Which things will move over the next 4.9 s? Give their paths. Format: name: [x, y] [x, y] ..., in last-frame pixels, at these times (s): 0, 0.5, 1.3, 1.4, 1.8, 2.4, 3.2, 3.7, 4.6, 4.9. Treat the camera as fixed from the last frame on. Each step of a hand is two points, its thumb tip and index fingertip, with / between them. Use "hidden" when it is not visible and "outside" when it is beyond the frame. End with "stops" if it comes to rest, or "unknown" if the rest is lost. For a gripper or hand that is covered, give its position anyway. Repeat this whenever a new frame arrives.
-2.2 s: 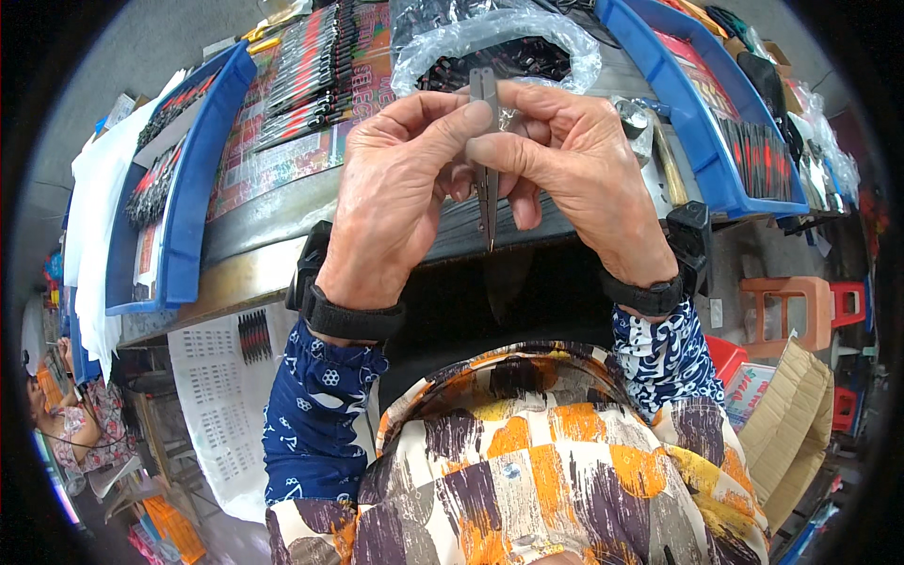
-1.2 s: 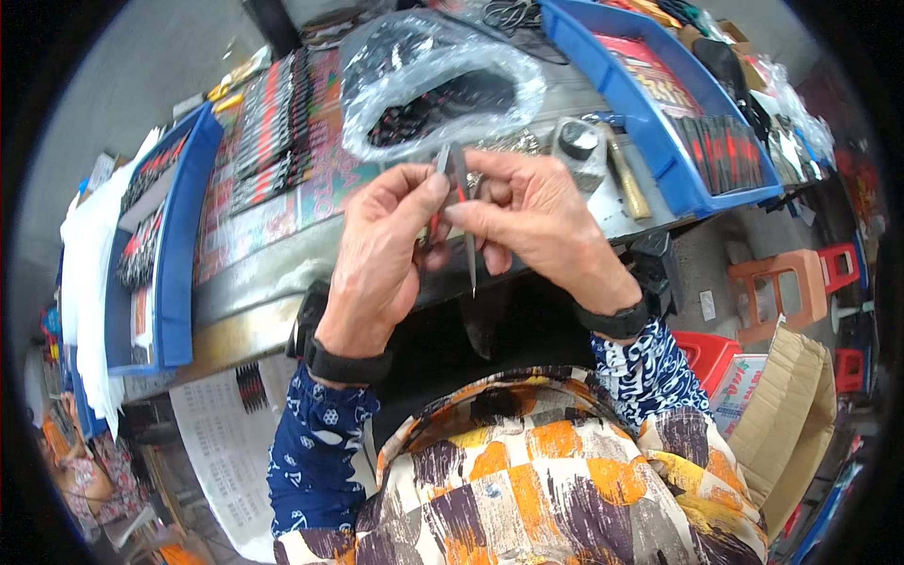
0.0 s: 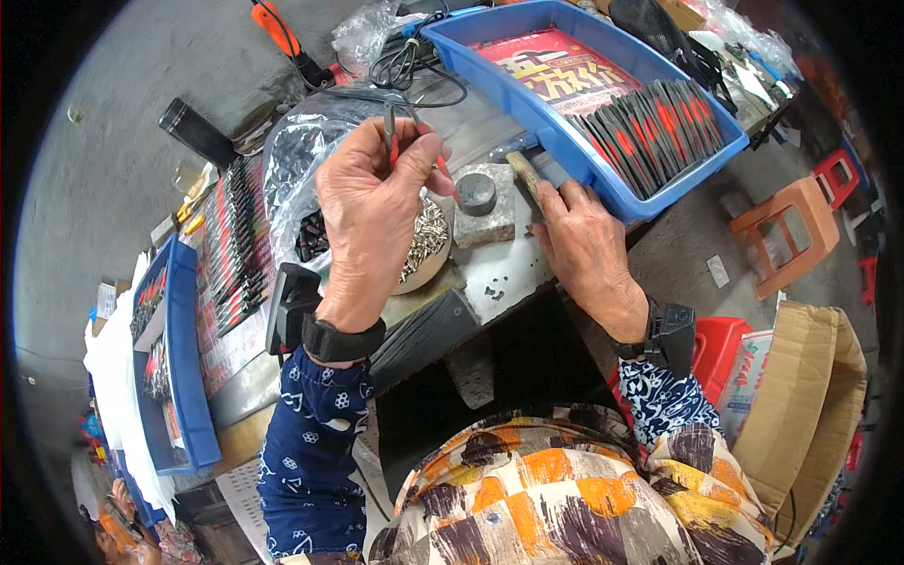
red and grey metal compass leg: [393, 148] [424, 139] [423, 142] [423, 142] [435, 148] [454, 169] [472, 167] [473, 166] [472, 162] [414, 161]
red and grey pointed compass leg: [441, 162] [465, 149] [466, 152] [465, 152] [472, 158] [475, 147] [486, 154] [486, 154] [486, 150] [436, 137]
wooden-handled hammer: [528, 178] [528, 178] [528, 178] [528, 178] [528, 175] [549, 142] [563, 80] [546, 101] [566, 82] [551, 151]
left hand: [435, 137]/[433, 140] [465, 127]/[458, 124] [463, 131]/[457, 125] [463, 134]/[457, 127] [473, 139]/[466, 132] [482, 163]/[478, 162] [491, 167]/[487, 170] [491, 167]/[486, 171] [490, 164]/[489, 165] [444, 144]/[449, 142]
right hand: [541, 228]/[541, 182] [537, 228]/[540, 182] [536, 230]/[543, 186] [536, 230]/[544, 185] [544, 223]/[547, 191] [579, 187]/[584, 158] [615, 163]/[616, 102] [614, 152]/[607, 103] [624, 138]/[622, 100] [583, 184]/[580, 147]

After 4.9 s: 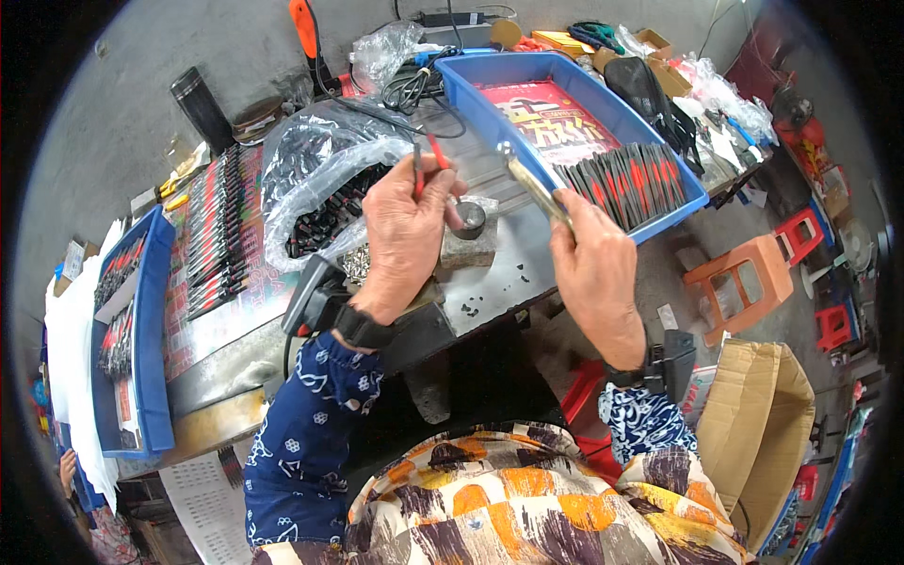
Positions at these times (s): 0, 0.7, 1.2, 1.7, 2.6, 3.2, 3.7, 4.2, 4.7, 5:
red and grey metal compass leg: [420, 181] [372, 312] [370, 350] [355, 363] [371, 391] [372, 390] [370, 390] [373, 391] [354, 371] [311, 328]
red and grey pointed compass leg: [444, 164] [409, 290] [413, 341] [398, 368] [386, 387] [388, 386] [387, 387] [389, 386] [367, 371] [329, 323]
wooden-handled hammer: [540, 192] [517, 234] stops
left hand: [450, 171]/[453, 170] [412, 307]/[420, 301] [390, 349]/[391, 338] [358, 367]/[362, 352] [368, 384]/[371, 366] [369, 385]/[372, 369] [369, 385]/[372, 370] [371, 386]/[373, 369] [347, 354]/[353, 346] [305, 312]/[316, 300]
right hand: [561, 223]/[564, 192] [466, 281]/[472, 257] [410, 326]/[405, 319] [390, 374]/[383, 348] [380, 401]/[362, 346] [386, 403]/[367, 345] [387, 407]/[367, 346] [385, 406]/[368, 348] [359, 381]/[333, 323] [322, 344]/[297, 277]

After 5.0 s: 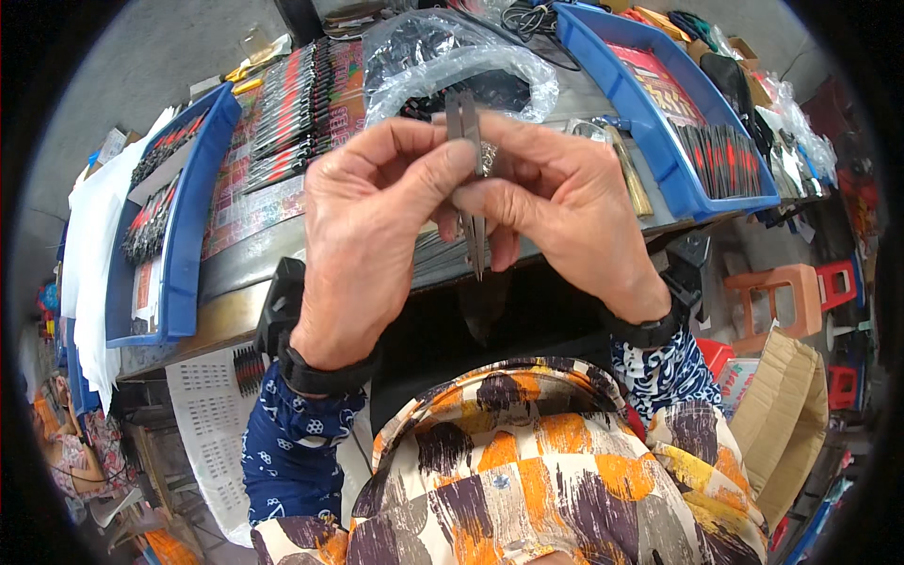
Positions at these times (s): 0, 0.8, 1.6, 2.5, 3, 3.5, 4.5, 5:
red and grey metal compass leg: [459, 172] [428, 95] [429, 161] [459, 225] [436, 232] [406, 241] [394, 262] [431, 288]
red and grey pointed compass leg: [475, 177] [445, 101] [441, 164] [468, 225] [444, 235] [413, 245] [399, 267] [437, 294]
left hand: [465, 148]/[469, 147] [435, 61]/[438, 59] [428, 130]/[434, 129] [464, 249]/[455, 221] [451, 239]/[444, 217] [428, 243]/[417, 226] [414, 261]/[406, 244] [451, 292]/[445, 272]
right hand: [463, 195]/[444, 123] [425, 116]/[407, 53] [428, 176]/[410, 118] [470, 222]/[464, 205] [456, 213]/[453, 202] [474, 105]/[476, 97] [471, 131]/[473, 113] [495, 250]/[499, 223]

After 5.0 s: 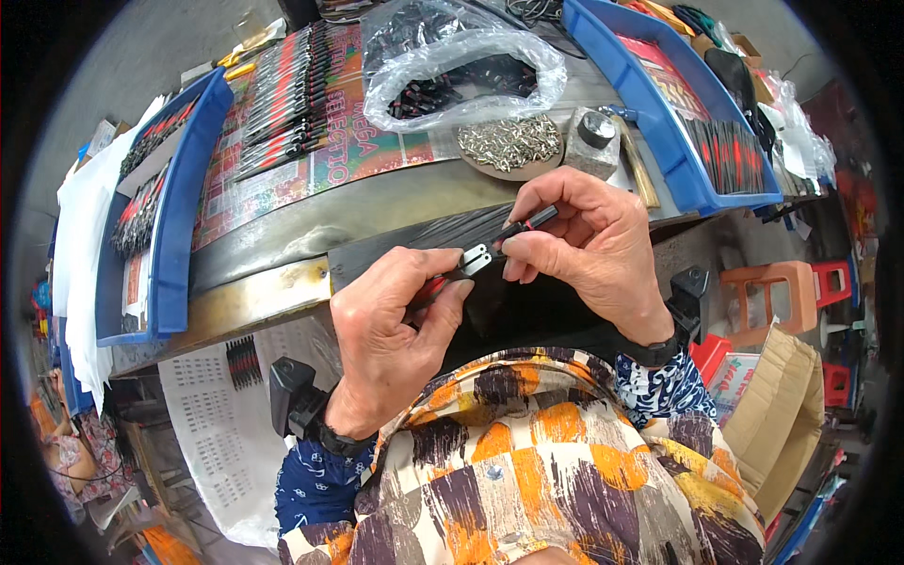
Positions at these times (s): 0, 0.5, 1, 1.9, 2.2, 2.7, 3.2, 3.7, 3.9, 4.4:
red and grey metal compass leg: [436, 280] [459, 289] [464, 284] hidden hidden [452, 343] [442, 345] [444, 347] [445, 349] hidden
red and grey pointed compass leg: [442, 285] [465, 293] [470, 289] hidden hidden [454, 348] [445, 349] hidden hidden hidden
black compass head with red ring: [518, 230] [525, 249] [508, 260] [497, 296] [495, 310] [491, 324] stops
left hand: [457, 284]/[451, 262] [471, 290]/[470, 268] [471, 292]/[472, 269] [471, 320]/[475, 299] [471, 332]/[473, 313] [472, 342]/[466, 323] [468, 340]/[462, 325] [471, 347]/[469, 332] stops
right hand: [506, 240]/[510, 212] [523, 245]/[509, 233] [516, 245]/[502, 243] [498, 294]/[489, 289] [497, 321]/[489, 304] [493, 334]/[485, 314] [499, 328]/[489, 310] stops

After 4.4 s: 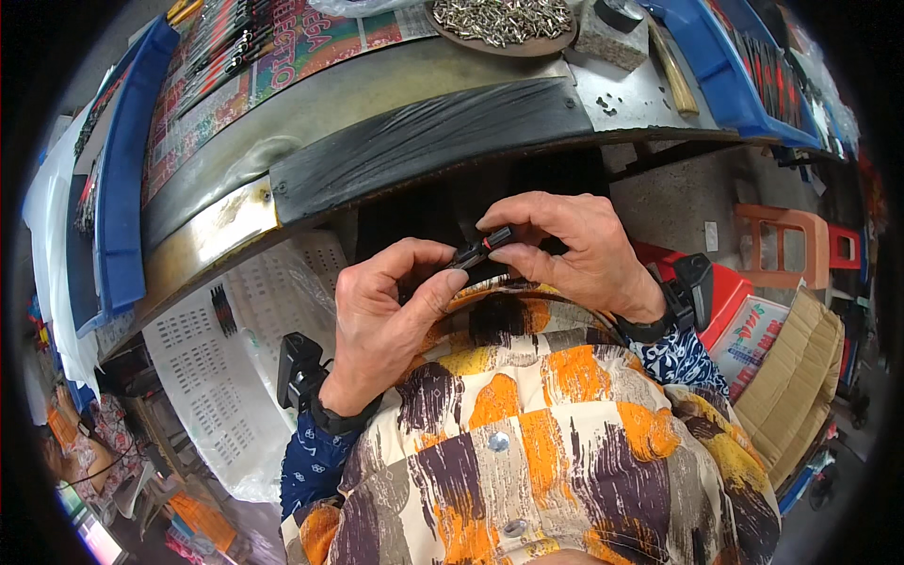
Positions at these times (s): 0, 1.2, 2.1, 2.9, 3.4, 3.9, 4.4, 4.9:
black compass head with red ring: [480, 247] [483, 269] [486, 276] [478, 266] [480, 272] [480, 278] [483, 285] [486, 286]
left hand: [463, 277]/[459, 260] [467, 289]/[466, 276] [465, 292]/[470, 283] [448, 282]/[445, 256] [432, 294]/[442, 266] [430, 298]/[445, 277] [434, 296]/[450, 278] [436, 297]/[450, 284]
right hand: [497, 255]/[488, 225] [506, 271]/[497, 248] [507, 279]/[497, 254] [504, 268]/[487, 247] [503, 274]/[486, 253] [505, 283]/[495, 260] [505, 286]/[493, 265] [503, 298]/[496, 261]

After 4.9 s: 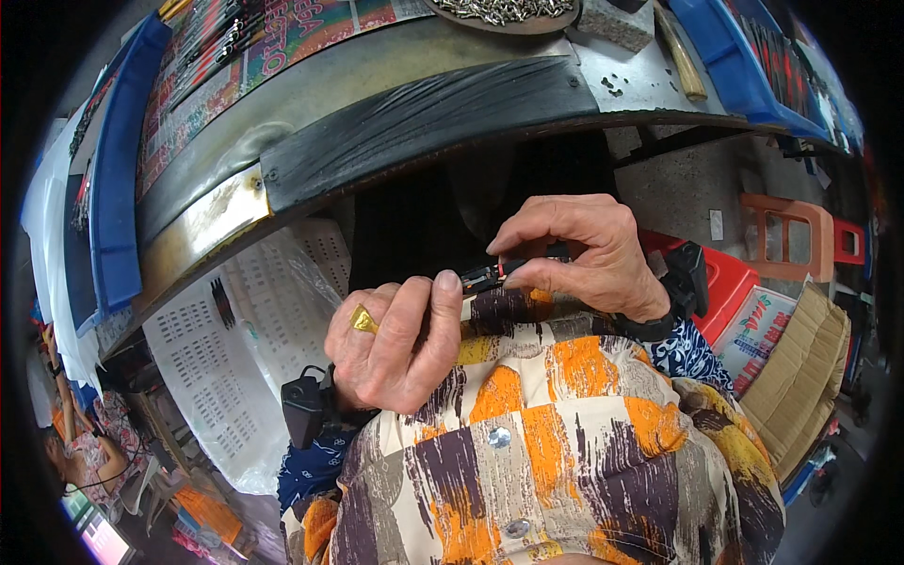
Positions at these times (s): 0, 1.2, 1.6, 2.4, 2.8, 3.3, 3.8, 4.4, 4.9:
red and grey metal compass leg: hidden [449, 299] [451, 301] [443, 290] [438, 285] [439, 284] [440, 283] hidden hidden
black compass head with red ring: [489, 274] [480, 254] [484, 256] [487, 254] [488, 258] [483, 270] [483, 264] [481, 268] [480, 247]
left hand: [437, 285]/[451, 272] [455, 271]/[473, 281] [458, 271]/[476, 286] [469, 278]/[469, 270] [467, 283]/[455, 264] [468, 286]/[460, 268] [469, 279]/[458, 260] [465, 282]/[460, 263] [459, 259]/[458, 236]
right hand: [507, 286]/[499, 248] [503, 246]/[486, 225] [503, 242]/[486, 232] [505, 255]/[487, 228] [499, 265]/[485, 245] [494, 272]/[487, 260] [493, 266]/[481, 251] [491, 273]/[482, 258] [493, 256]/[483, 228]

